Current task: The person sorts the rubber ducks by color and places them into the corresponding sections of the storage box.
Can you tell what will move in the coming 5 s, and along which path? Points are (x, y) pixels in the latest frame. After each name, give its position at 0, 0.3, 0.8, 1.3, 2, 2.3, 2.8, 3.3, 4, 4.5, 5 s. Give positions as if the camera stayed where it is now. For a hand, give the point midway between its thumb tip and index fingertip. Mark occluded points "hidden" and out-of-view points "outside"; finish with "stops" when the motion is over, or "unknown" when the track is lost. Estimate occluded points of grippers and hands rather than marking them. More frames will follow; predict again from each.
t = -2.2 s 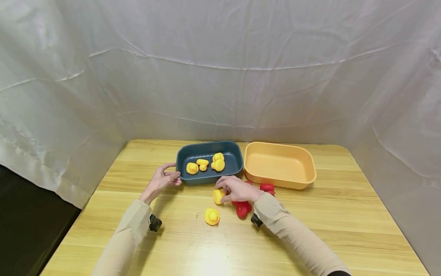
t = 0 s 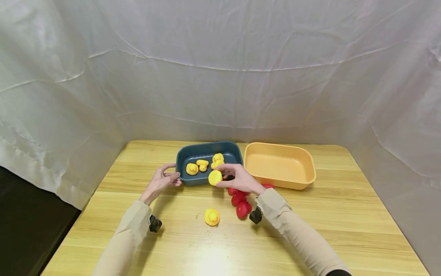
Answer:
yellow rubber duck: (216, 178) (221, 165) (229, 158) (230, 155) (229, 170) stops
right hand: (217, 178) (223, 166) (230, 159) (231, 155) (229, 161) (220, 181) (214, 204) (212, 212) (212, 217) stops

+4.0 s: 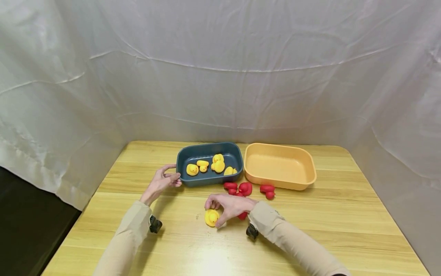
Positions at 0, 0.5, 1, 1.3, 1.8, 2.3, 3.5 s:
yellow rubber duck: (212, 219) (212, 219) (212, 217) (212, 213) (212, 204) (211, 191) (211, 170)
right hand: (212, 218) (213, 219) (213, 218) (212, 215) (211, 204) (211, 192) (211, 171)

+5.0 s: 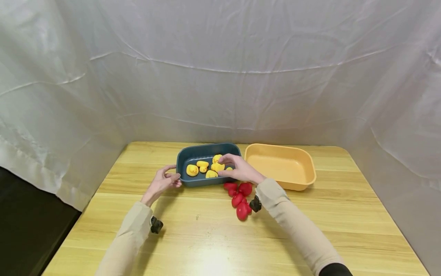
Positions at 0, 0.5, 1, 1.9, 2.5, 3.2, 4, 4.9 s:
red rubber duck: (243, 212) (243, 212) (243, 212) (243, 212) (243, 212) (244, 210) (245, 208) (242, 183)
left hand: (180, 170) (178, 169) (184, 167) (216, 179) (244, 207) (247, 212) (249, 209) (246, 184)
right hand: (220, 168) (234, 167) (256, 164) (307, 161) (318, 170) (314, 169) stops

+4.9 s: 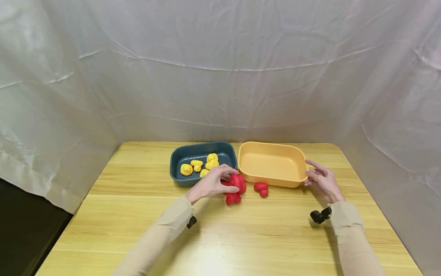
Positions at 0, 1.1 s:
red rubber duck: (236, 181) (244, 161)
left hand: (240, 183) (247, 162)

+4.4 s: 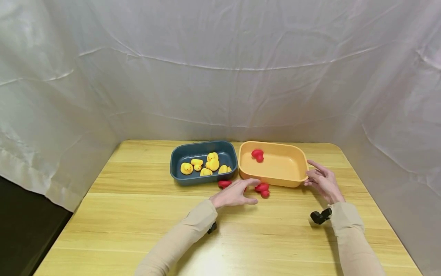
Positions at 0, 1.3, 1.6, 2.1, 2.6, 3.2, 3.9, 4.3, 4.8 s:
red rubber duck: (263, 190) (265, 201) (265, 201) (265, 198) (262, 189) (257, 178) (252, 165) (252, 161) (252, 161)
left hand: (260, 191) (270, 202) (270, 203) (271, 200) (268, 189) (263, 178) (258, 164) (258, 160) (257, 159)

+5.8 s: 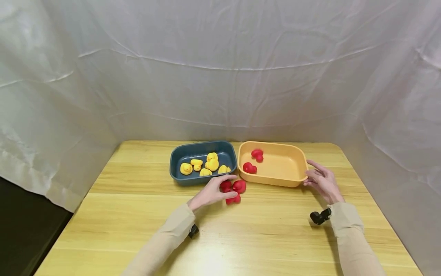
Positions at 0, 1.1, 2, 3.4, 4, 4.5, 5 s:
red rubber duck: (240, 186) (243, 192) (245, 194) (247, 183) (252, 173) (256, 169) (259, 166)
left hand: (239, 186) (246, 194) (248, 192) (249, 181) (255, 173) (259, 167) (262, 163)

